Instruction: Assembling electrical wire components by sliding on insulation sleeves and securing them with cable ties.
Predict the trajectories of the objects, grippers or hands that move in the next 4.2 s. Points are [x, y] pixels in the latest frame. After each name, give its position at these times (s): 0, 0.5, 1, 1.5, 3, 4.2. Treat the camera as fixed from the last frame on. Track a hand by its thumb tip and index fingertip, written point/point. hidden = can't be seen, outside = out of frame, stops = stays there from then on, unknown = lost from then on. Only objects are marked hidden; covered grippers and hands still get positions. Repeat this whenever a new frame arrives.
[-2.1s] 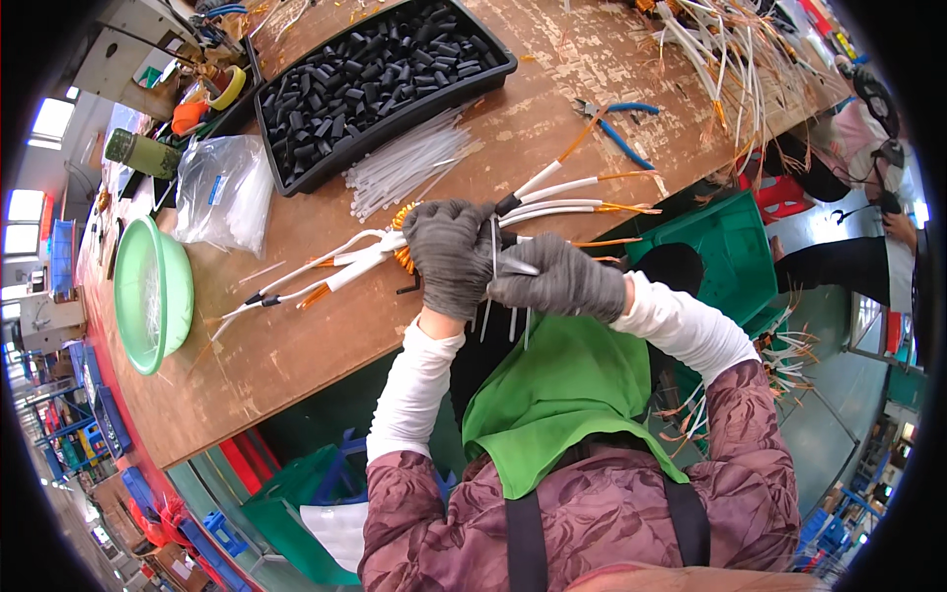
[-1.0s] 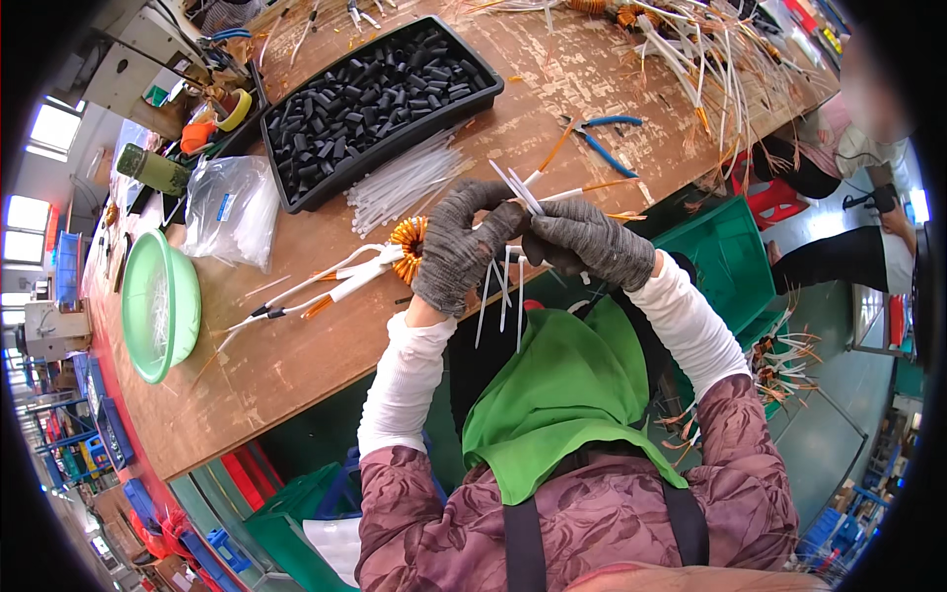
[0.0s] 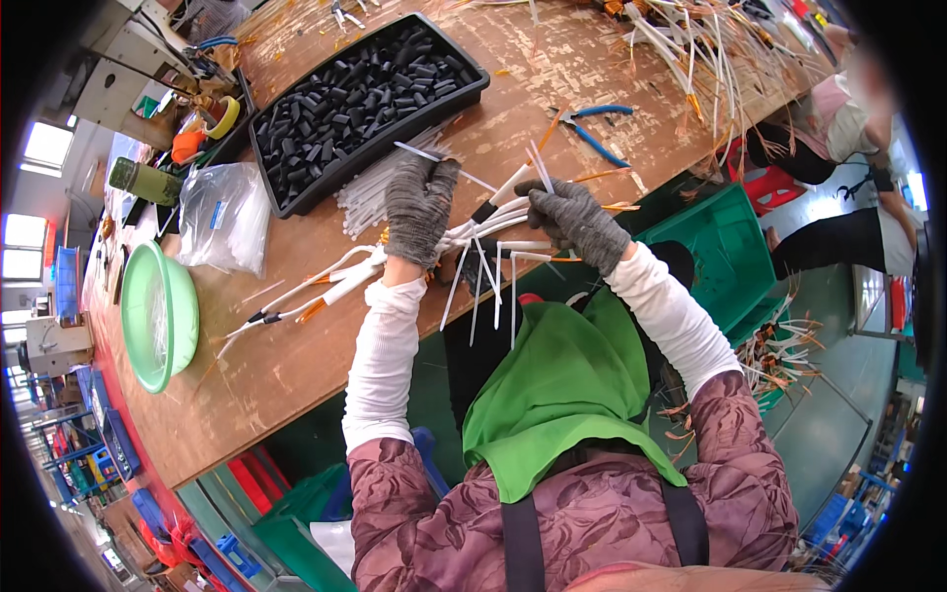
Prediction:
copper toroidal coil with white-sleeved leads: [388, 244] [388, 244] [397, 247] [402, 248] [417, 246] [394, 222]
small bunch of white cable ties: [540, 169] [523, 182] [526, 184] [526, 185] [513, 168] hidden
left hand: [449, 163]/[444, 161] [464, 169]/[467, 167] [478, 215]/[481, 200] [478, 208]/[477, 194] [397, 234]/[399, 195] [389, 239]/[376, 220]
right hand: [537, 192]/[521, 193] [508, 215]/[514, 227] [512, 219]/[511, 231] [515, 217]/[508, 227] [535, 169]/[543, 156] [539, 115]/[540, 101]

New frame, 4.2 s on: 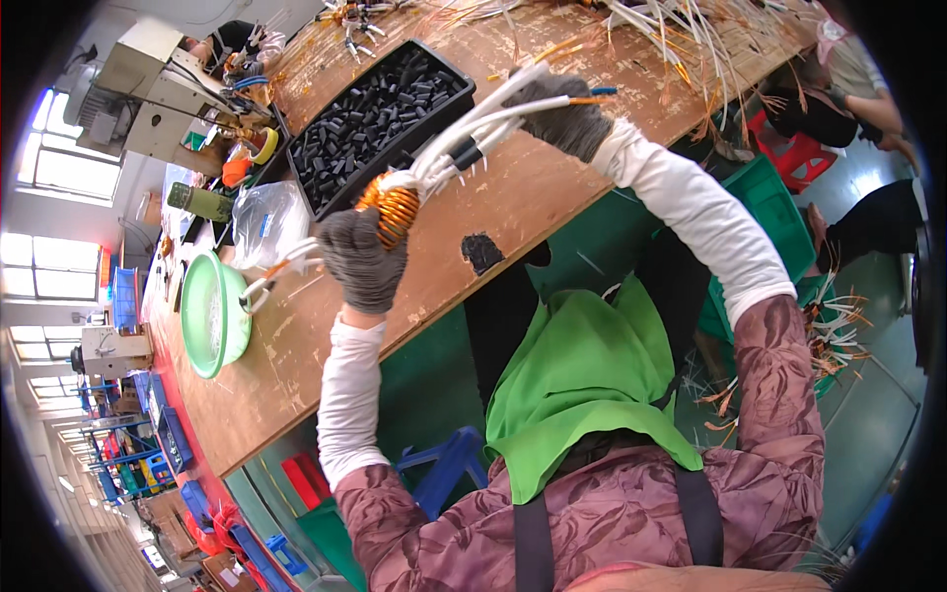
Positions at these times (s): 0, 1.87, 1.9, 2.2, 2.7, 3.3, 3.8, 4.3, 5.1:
copper toroidal coil with white-sleeved leads: [389, 209] [457, 242] [458, 242] [465, 249] [472, 253] [452, 265] [460, 264] stops
left hand: [398, 229]/[378, 210] [487, 261]/[458, 212] [489, 261]/[460, 212] [495, 261]/[466, 217] stops
right hand: [517, 109]/[513, 96] [398, 170]/[387, 157] [403, 166]/[389, 152] [459, 91]/[455, 86] [435, 126]/[411, 113] [401, 139]/[395, 126] [402, 130]/[409, 121] [390, 83]/[381, 64] [408, 47]/[404, 59]

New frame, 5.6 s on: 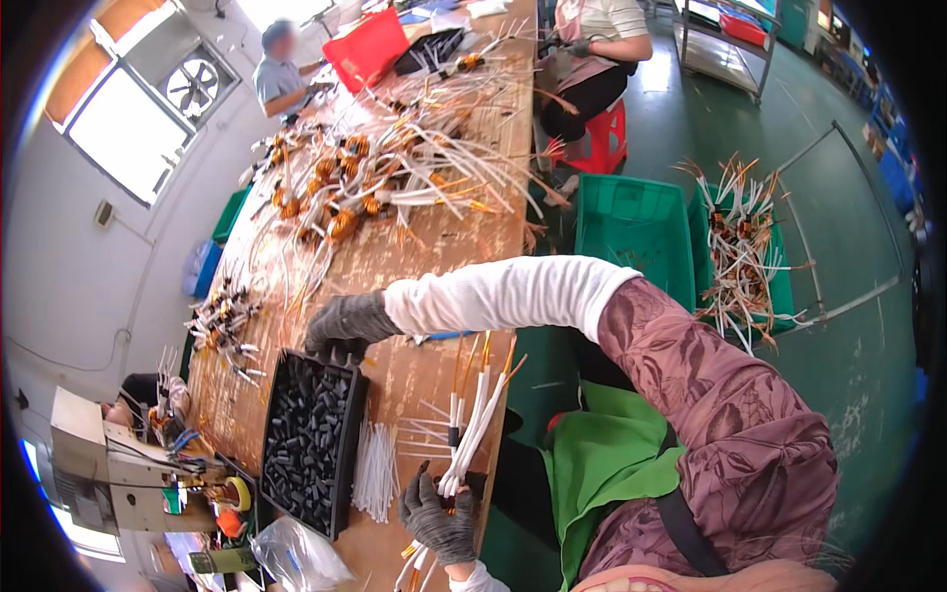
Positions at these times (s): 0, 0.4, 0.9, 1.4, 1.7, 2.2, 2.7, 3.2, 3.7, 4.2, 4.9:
copper toroidal coil with white-sleeved leads: [444, 503] [441, 498] [434, 493] [444, 490] [445, 493] [436, 507] [437, 500] [421, 499] [423, 497] [460, 495] [453, 496]
black insulation sleeve: hidden hidden hidden hidden hidden [518, 321] [510, 304] [480, 328] [527, 232] hidden hidden
left hand: [467, 488]/[432, 479] [459, 468]/[436, 449] [473, 437]/[457, 418] [449, 424]/[449, 420] [442, 426]/[446, 426] [442, 433]/[447, 430] [446, 428]/[448, 420] [450, 423]/[452, 418] [451, 425]/[450, 421] [448, 367]/[449, 363] [415, 339]/[406, 332]
right hand: [316, 344]/[319, 351] [476, 251]/[459, 262] [560, 357]/[553, 365] [542, 388]/[532, 395] [542, 377]/[531, 379] [535, 316]/[525, 319] [517, 288]/[516, 305] [497, 321]/[486, 338] [534, 223]/[524, 237] [489, 363]/[472, 373] [490, 360]/[482, 376]

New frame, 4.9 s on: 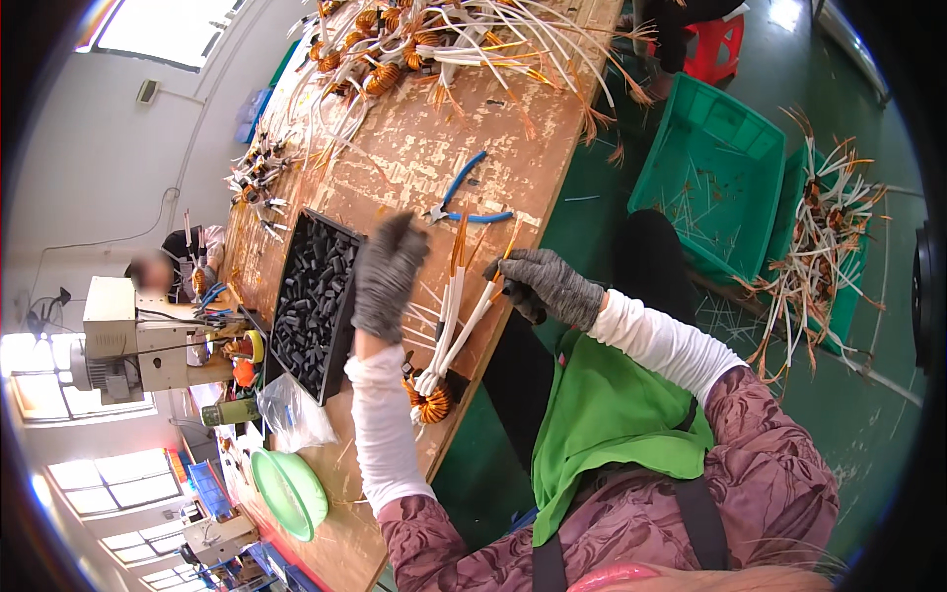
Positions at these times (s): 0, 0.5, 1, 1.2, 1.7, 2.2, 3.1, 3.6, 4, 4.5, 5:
copper toroidal coil with white-sleeved leads: [428, 401] [412, 395] [412, 396] [406, 394] [403, 394] [402, 394] [402, 396] [399, 384] [404, 393] [399, 393] [408, 397]
black insulation sleeve: hidden [500, 238] [540, 209] [564, 196] [551, 205] [546, 202] [545, 215] [543, 208] [528, 238] [514, 254] [498, 302]
left hand: [424, 224]/[420, 211] [454, 239]/[452, 228] [524, 247]/[526, 230] [526, 245]/[534, 232] [534, 246]/[538, 228] [535, 244]/[540, 232] [533, 244]/[543, 232] [531, 237]/[543, 236] [520, 251]/[530, 251] [506, 272]/[515, 265] [482, 347]/[473, 312]
right hand: [508, 262]/[497, 276] [516, 232]/[502, 241] [554, 201]/[543, 212] [572, 181]/[561, 196] [562, 185]/[551, 192] [559, 191]/[543, 186] [555, 205]/[539, 196] [551, 210]/[537, 197] [541, 232]/[531, 223] [529, 245]/[519, 238] [501, 302]/[497, 300]

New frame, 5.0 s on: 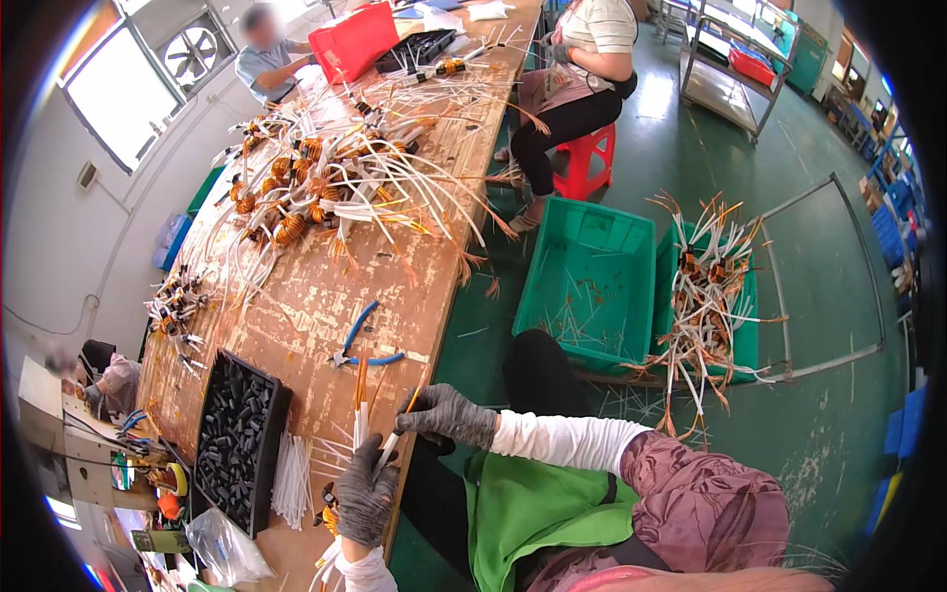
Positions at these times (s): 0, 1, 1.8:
black insulation sleeve: [401, 426] [388, 459] [381, 453]
left hand: [393, 467]/[381, 438] [363, 454]/[365, 443] [347, 426]/[354, 419]
right hand: [403, 425]/[400, 425] [394, 456]/[392, 455] [409, 330]/[400, 341]

